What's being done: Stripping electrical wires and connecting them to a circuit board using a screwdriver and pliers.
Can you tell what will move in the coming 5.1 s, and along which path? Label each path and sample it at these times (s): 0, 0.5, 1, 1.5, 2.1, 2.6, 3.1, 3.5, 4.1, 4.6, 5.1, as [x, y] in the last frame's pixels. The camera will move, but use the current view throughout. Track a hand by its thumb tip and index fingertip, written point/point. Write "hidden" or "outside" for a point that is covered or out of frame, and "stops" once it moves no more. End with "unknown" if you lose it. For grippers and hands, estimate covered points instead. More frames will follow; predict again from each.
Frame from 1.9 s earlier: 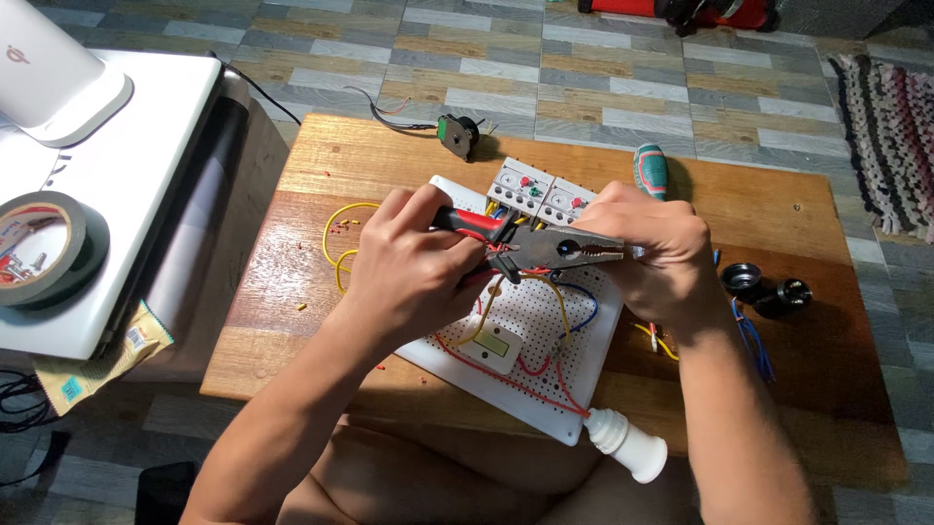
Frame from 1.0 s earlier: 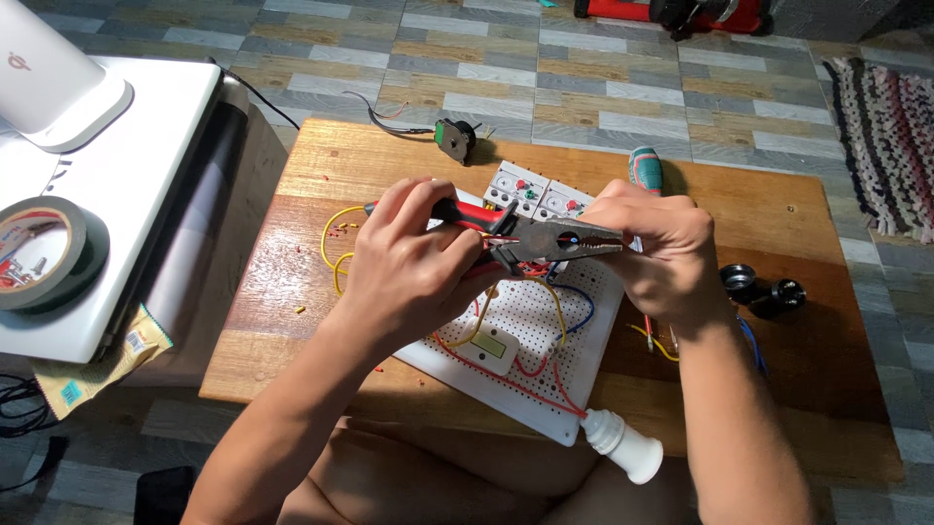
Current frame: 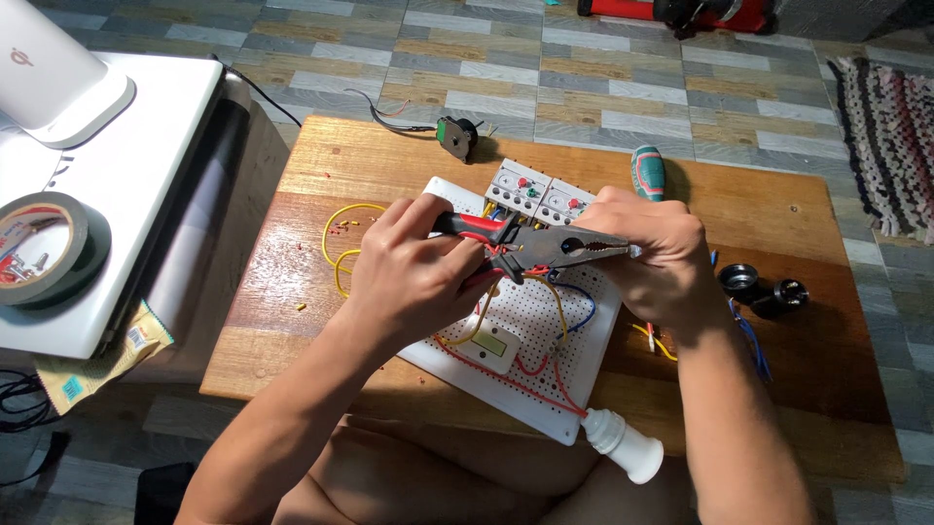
red and black pliers: [530, 245] [533, 246] [534, 250] [538, 247] [520, 231] [467, 172] [409, 167] [398, 191] [331, 26] [326, 89] [486, 159]
left hand: [491, 264]/[465, 267] [502, 267]/[471, 268] [492, 266]/[468, 271] [516, 266]/[469, 267] [515, 272]/[462, 269] [468, 226]/[420, 251] [413, 220]/[402, 251] [396, 220]/[336, 264] [326, 79]/[402, 146] [354, 130]/[429, 142] [509, 214]/[453, 192]
right hand: [566, 246]/[559, 261] [563, 253]/[580, 262] [558, 250]/[587, 268] [561, 257]/[579, 260] [584, 212]/[583, 236] [571, 219]/[564, 214] [580, 206]/[562, 204] [566, 215]/[561, 203] [563, 218]/[559, 215] [575, 225]/[578, 215] [556, 235]/[565, 196]

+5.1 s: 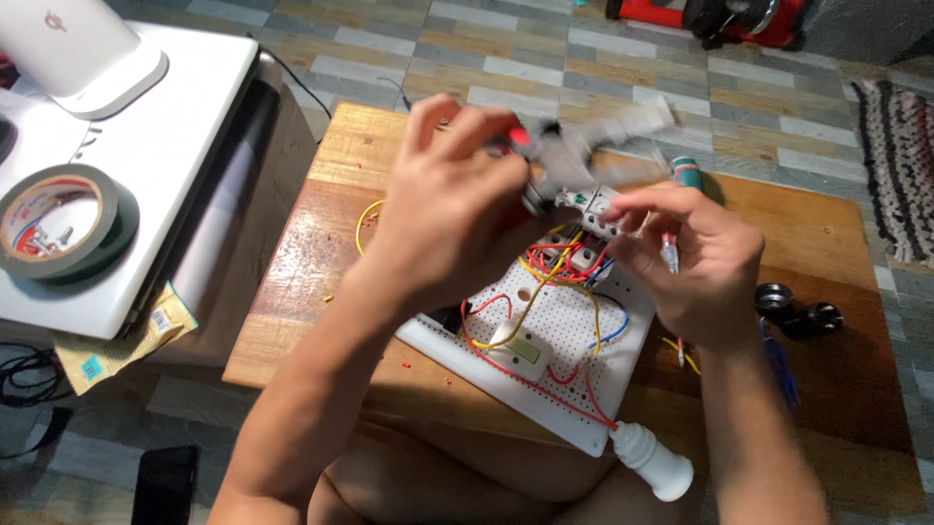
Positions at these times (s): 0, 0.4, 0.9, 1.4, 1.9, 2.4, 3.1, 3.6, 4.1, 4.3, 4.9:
red and black pliers: [555, 160] [593, 216] [620, 224] [595, 120] [504, 107] [593, 200] [591, 229] [594, 230] [595, 231] [597, 232] [577, 243]
left hand: [573, 219]/[515, 192] [568, 237]/[552, 216] [587, 260]/[580, 232] [569, 186]/[582, 195] [495, 137]/[522, 160] [569, 243]/[519, 237] [572, 251]/[528, 230] [571, 251]/[528, 231] [571, 252]/[530, 233] [570, 254]/[526, 237] [531, 223]/[512, 229]
right hand: [607, 242]/[619, 202] [644, 255]/[686, 214] [715, 225]/[755, 209] [583, 249]/[601, 200] [605, 242]/[601, 232] [627, 228]/[611, 234] [625, 236]/[615, 251] [629, 238]/[615, 256] [631, 243]/[613, 259] [629, 240]/[614, 263] [618, 249]/[605, 257]

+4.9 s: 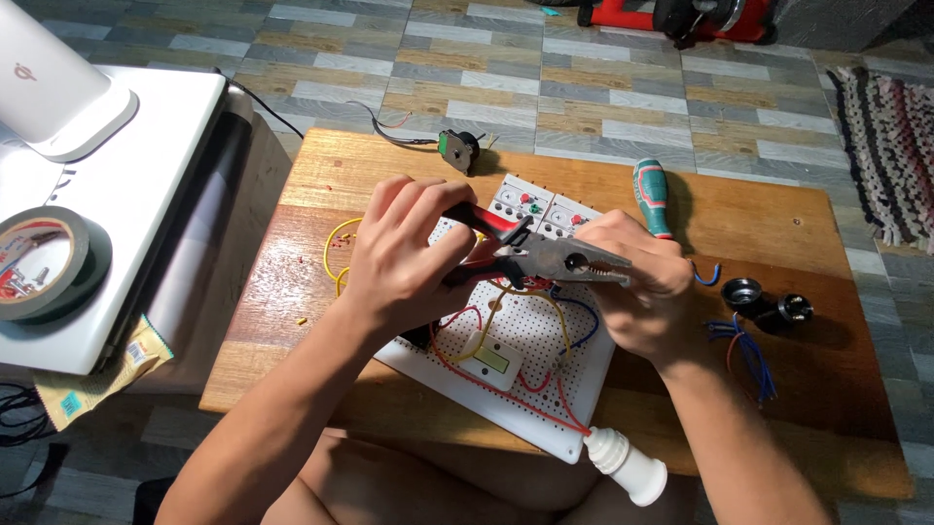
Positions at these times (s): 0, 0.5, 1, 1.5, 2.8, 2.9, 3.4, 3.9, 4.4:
red and black pliers: [528, 255] [533, 257] [535, 253] [545, 256] [527, 270] [525, 270] [492, 243] [505, 250] [522, 246]
short blue wire: hidden hidden hidden hidden hidden hidden hidden [587, 239] [614, 243]
left hand: [483, 238]/[464, 246] [478, 251]/[464, 252] [520, 276]/[471, 263] [541, 290]/[483, 264] [465, 252]/[498, 208] [470, 261]/[497, 202] [443, 270]/[480, 151] [438, 250]/[479, 171] [478, 241]/[457, 274]
right hand: [570, 258]/[558, 266] [570, 257]/[564, 270] [573, 255]/[577, 272] [596, 252]/[597, 274] [562, 270]/[560, 273] [560, 268]/[561, 271] [573, 253]/[572, 253] stops

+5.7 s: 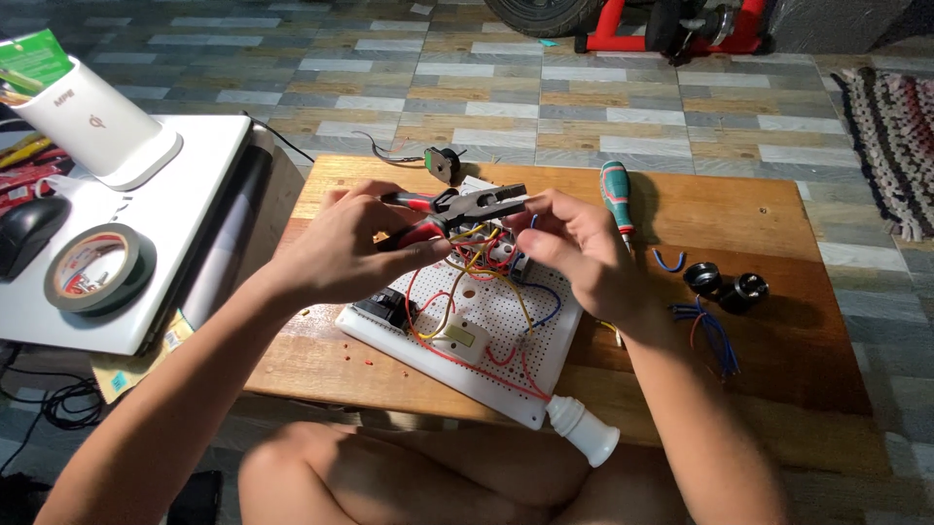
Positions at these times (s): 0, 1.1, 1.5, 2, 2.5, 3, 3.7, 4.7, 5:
red and black pliers: [445, 213] [479, 236] [480, 235] [482, 235] stops
left hand: [447, 252]/[422, 264] [463, 248]/[428, 243] [462, 248]/[426, 246] [463, 250]/[428, 248] [467, 254]/[434, 248] [468, 254]/[434, 245] [471, 261]/[424, 256] [478, 257]/[435, 258] [473, 259]/[435, 254]
right hand: [525, 242]/[508, 220] [523, 248]/[522, 249] [525, 244]/[523, 249] [520, 242]/[523, 250] [522, 243]/[519, 245] [520, 243]/[519, 248] [516, 242]/[513, 251] [521, 240]/[528, 250] [524, 244]/[522, 249]

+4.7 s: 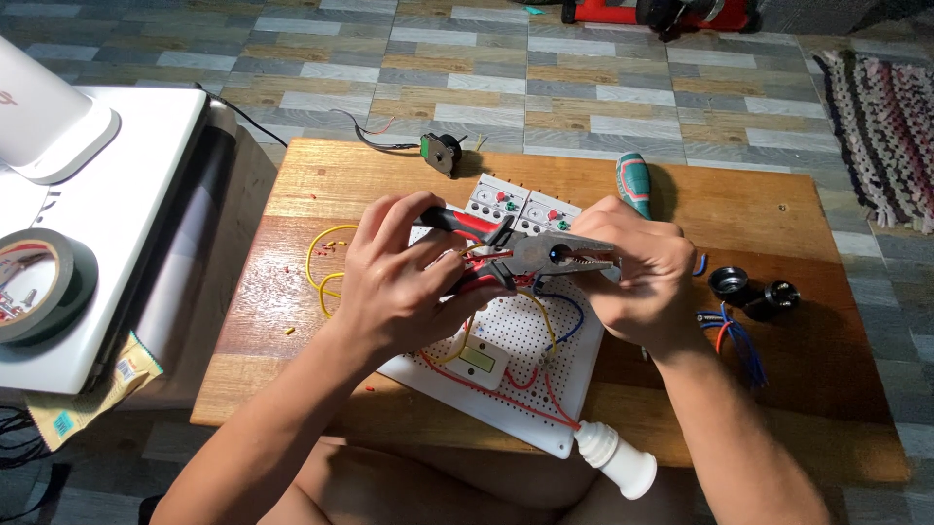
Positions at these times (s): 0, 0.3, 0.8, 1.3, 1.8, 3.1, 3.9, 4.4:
red and black pliers: [515, 254] [514, 254] [512, 257] [509, 254] [508, 258] [516, 250] [506, 239] [471, 222]
left hand: [505, 276]/[452, 277] [497, 278]/[451, 272] [486, 273]/[444, 280] [489, 273]/[443, 271] [485, 275]/[438, 278] [494, 270]/[458, 273] [484, 268]/[450, 267] [463, 262]/[424, 268]
right hand: [554, 256]/[562, 268] [557, 261]/[554, 266] [552, 259]/[550, 267] [554, 250]/[542, 271] [555, 253]/[541, 273] [555, 256]/[558, 272] [545, 241]/[547, 265] [552, 233]/[547, 238]

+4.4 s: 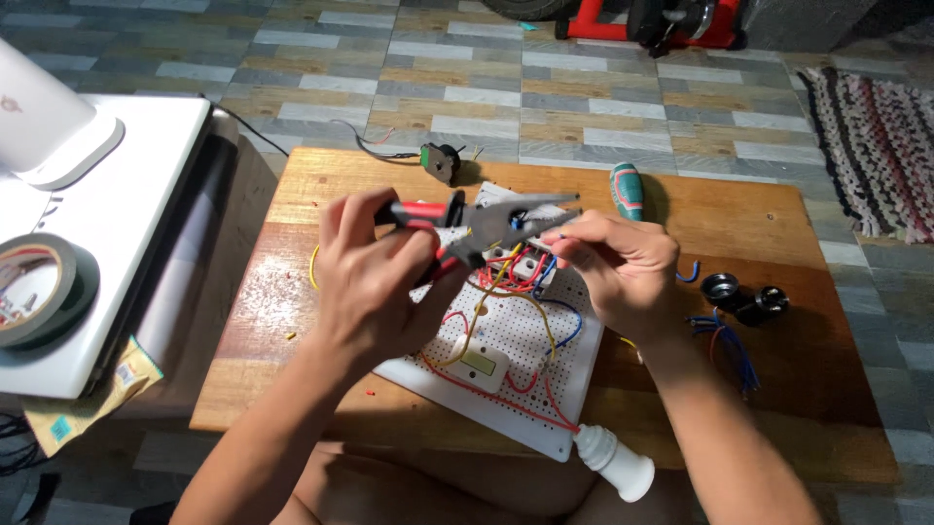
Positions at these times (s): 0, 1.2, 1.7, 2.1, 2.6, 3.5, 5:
red and black pliers: [471, 229] [327, 212] [337, 226] [332, 237] stops
short blue wire: [547, 268] [572, 290] [578, 287] [587, 279] [571, 279] [544, 279] hidden
black and green component with wire leads: [439, 162] [439, 162] [439, 162] [439, 162] [439, 162] [435, 161] [310, 274]
left hand: [465, 267]/[428, 273] [313, 240]/[286, 251] [308, 291]/[297, 268] [303, 274]/[296, 243] [591, 269]/[583, 259] [431, 175]/[431, 181] [311, 174]/[309, 184]
right hand: [552, 238]/[546, 244] [565, 237]/[561, 233] [580, 245]/[579, 247] [585, 247]/[592, 245] [576, 252]/[587, 244] [686, 199]/[689, 194] [558, 303]/[570, 256]

